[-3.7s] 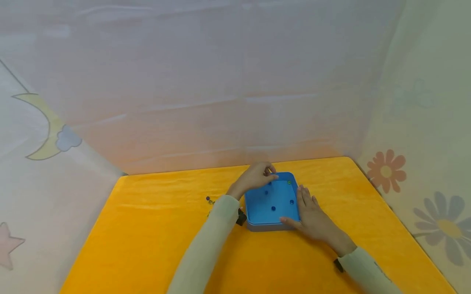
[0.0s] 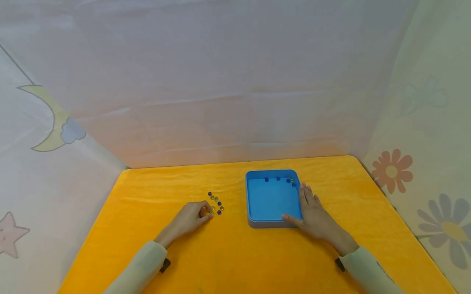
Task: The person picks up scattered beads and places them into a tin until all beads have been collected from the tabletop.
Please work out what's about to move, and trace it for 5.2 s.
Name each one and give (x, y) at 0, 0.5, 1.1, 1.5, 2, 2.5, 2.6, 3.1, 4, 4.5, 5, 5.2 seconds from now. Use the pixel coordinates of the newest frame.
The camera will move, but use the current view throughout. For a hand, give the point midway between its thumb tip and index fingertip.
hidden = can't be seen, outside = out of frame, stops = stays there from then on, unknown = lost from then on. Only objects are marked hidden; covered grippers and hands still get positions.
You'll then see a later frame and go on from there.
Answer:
yellow glass bead: (211, 213) (211, 213) (209, 214) (209, 214) (209, 210) (213, 204) (215, 204) (224, 198) (240, 190) (246, 186) (256, 181) (259, 179)
left hand: (216, 216) (216, 216) (214, 217) (213, 216) (212, 213) (217, 210) (218, 209) (229, 201) (245, 193) (251, 188) (260, 184) (263, 182)

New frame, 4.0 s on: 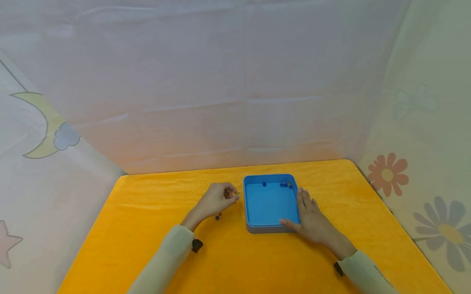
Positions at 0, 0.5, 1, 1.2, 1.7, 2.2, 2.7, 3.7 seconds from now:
yellow glass bead: (238, 195) (244, 191) (254, 185) (258, 184) (267, 179) (273, 175) (280, 173) (283, 176)
left hand: (243, 198) (250, 193) (259, 189) (262, 186) (272, 183) (278, 179) (286, 176) (289, 178)

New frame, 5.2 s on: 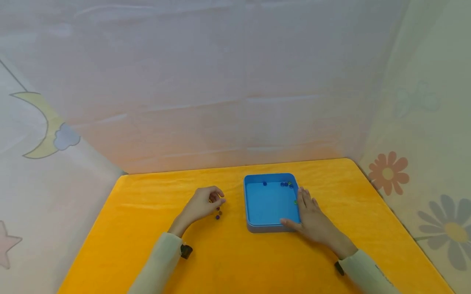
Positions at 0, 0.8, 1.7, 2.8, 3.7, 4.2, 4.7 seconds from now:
yellow glass bead: hidden (210, 213) (210, 213) (209, 213) (210, 204) (222, 198) (238, 191)
left hand: (229, 201) (215, 216) (215, 216) (214, 215) (216, 209) (228, 200) (244, 193)

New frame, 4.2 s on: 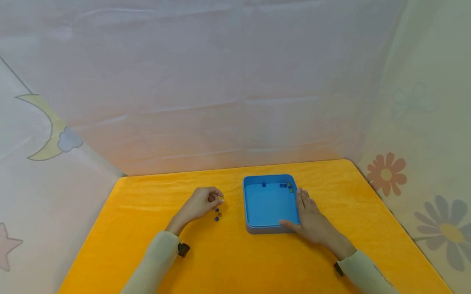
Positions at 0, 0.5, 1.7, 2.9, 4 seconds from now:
yellow glass bead: (222, 199) (238, 192) (270, 184) (282, 182) (281, 194)
left hand: (228, 201) (244, 194) (277, 186) (289, 183) (284, 181)

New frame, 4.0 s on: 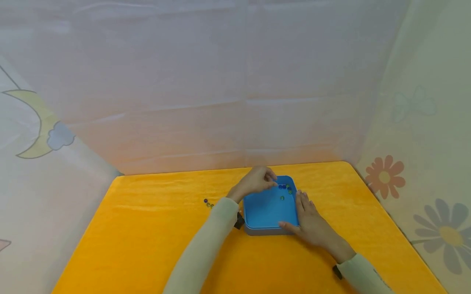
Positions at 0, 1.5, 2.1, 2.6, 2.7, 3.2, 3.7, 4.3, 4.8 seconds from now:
left hand: (282, 183) (227, 208) (219, 226) stops

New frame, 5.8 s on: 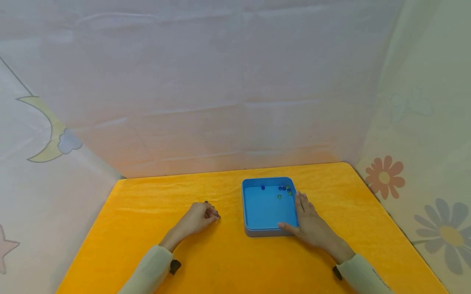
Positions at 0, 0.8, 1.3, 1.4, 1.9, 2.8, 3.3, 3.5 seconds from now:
dark blue glass bead: (219, 216) (226, 204) (239, 197) (241, 195) (249, 189) (262, 183) (275, 181) (279, 181)
left hand: (222, 220) (232, 208) (245, 200) (247, 199) (254, 193) (269, 187) (282, 184) (285, 183)

